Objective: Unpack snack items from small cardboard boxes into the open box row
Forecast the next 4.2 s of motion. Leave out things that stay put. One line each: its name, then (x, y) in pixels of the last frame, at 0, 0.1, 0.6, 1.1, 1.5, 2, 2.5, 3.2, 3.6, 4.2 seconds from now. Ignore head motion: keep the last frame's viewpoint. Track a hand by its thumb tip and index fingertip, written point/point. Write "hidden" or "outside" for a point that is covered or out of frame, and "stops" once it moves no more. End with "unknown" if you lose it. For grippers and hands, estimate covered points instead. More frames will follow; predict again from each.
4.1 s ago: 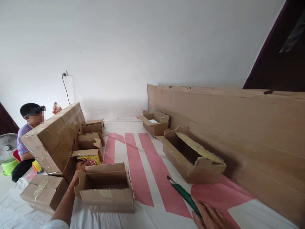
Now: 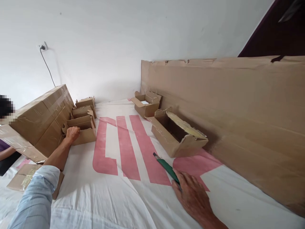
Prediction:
green utility knife: (168, 169) (168, 169) (168, 170) (169, 177) (170, 179) (170, 179) (174, 183) (173, 180) (171, 180) (171, 189)
empty open cardboard box: (81, 130) (81, 130) (80, 131) (73, 142) stops
small taped cardboard box: (30, 179) (30, 179) (30, 179) (30, 179) (30, 179) (44, 186) (92, 200) (94, 195) stops
left hand: (78, 134)/(80, 134) (77, 133)/(79, 133) (77, 133)/(78, 130) (103, 173)/(105, 169) (67, 195)/(70, 191) (27, 185)/(24, 181) (77, 211)/(70, 197) (73, 201)/(71, 188) (71, 199)/(71, 187) (70, 201)/(71, 193)
right hand: (174, 179)/(171, 170) (173, 179)/(171, 170) (174, 179)/(170, 170) (174, 185)/(172, 176) (176, 185)/(173, 178) (176, 186)/(176, 178) (179, 189)/(181, 181) (178, 188)/(180, 178) (176, 188)/(174, 178) (140, 190)/(136, 174)

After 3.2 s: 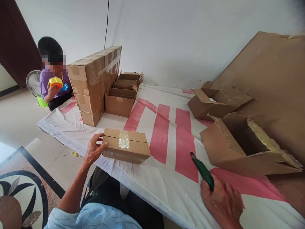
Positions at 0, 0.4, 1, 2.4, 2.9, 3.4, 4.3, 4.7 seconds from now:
green utility knife: (203, 171) (203, 170) (208, 173) (197, 159) (162, 140) (165, 146) (150, 145) (139, 143)
right hand: (204, 178)/(208, 174) (202, 177)/(203, 171) (169, 161)/(167, 150) (191, 160)/(186, 159) (146, 144)/(149, 139) (150, 147)/(152, 141) (148, 147)/(143, 145) (140, 145)/(136, 145)

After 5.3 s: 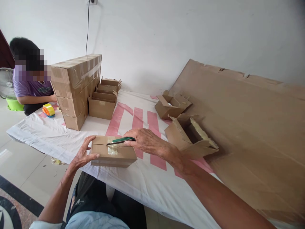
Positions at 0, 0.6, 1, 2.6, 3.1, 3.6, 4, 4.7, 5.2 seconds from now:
green utility knife: (116, 148) (111, 152) (109, 146) (121, 139) (139, 142) (162, 163) (162, 167) (165, 164) (175, 170)
left hand: (98, 155)/(96, 138) (103, 163)/(101, 141) (101, 161)/(99, 140) (101, 158)/(98, 138) (100, 157)/(98, 137) (100, 157)/(98, 135) (99, 156)/(97, 139) (98, 155)/(97, 143) (97, 153)/(97, 146)

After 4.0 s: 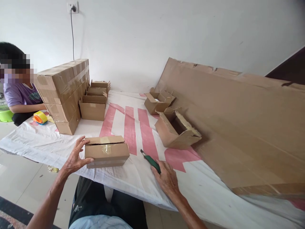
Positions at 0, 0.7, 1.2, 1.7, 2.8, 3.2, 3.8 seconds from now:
green utility knife: (152, 162) (152, 158) (160, 163) stops
left hand: (93, 159)/(91, 141) (92, 158)/(90, 146) (91, 156)/(90, 149) (86, 151)/(91, 158) (97, 163)/(93, 134) stops
right hand: (153, 166)/(153, 161) (144, 162)/(144, 155) (142, 161)/(141, 155) (131, 160)/(127, 156) (135, 164)/(126, 162) (121, 156)/(124, 147) (135, 147)/(134, 140)

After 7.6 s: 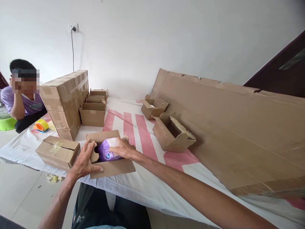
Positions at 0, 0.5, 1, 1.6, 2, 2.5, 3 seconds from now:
purple soft pack: (109, 149) (115, 141) (111, 141) (103, 141) (105, 141) stops
left hand: (103, 170)/(96, 142) (101, 168)/(95, 140) (92, 142)/(92, 133) (95, 137)/(96, 133) (97, 136)/(97, 132) (99, 137)/(98, 131) (100, 141)/(95, 131)
right hand: (109, 151)/(114, 145) (123, 141)/(120, 135) (122, 142)/(117, 134) (117, 141)/(114, 131) (116, 142)/(112, 132) (116, 137)/(112, 132) (113, 140)/(112, 128)

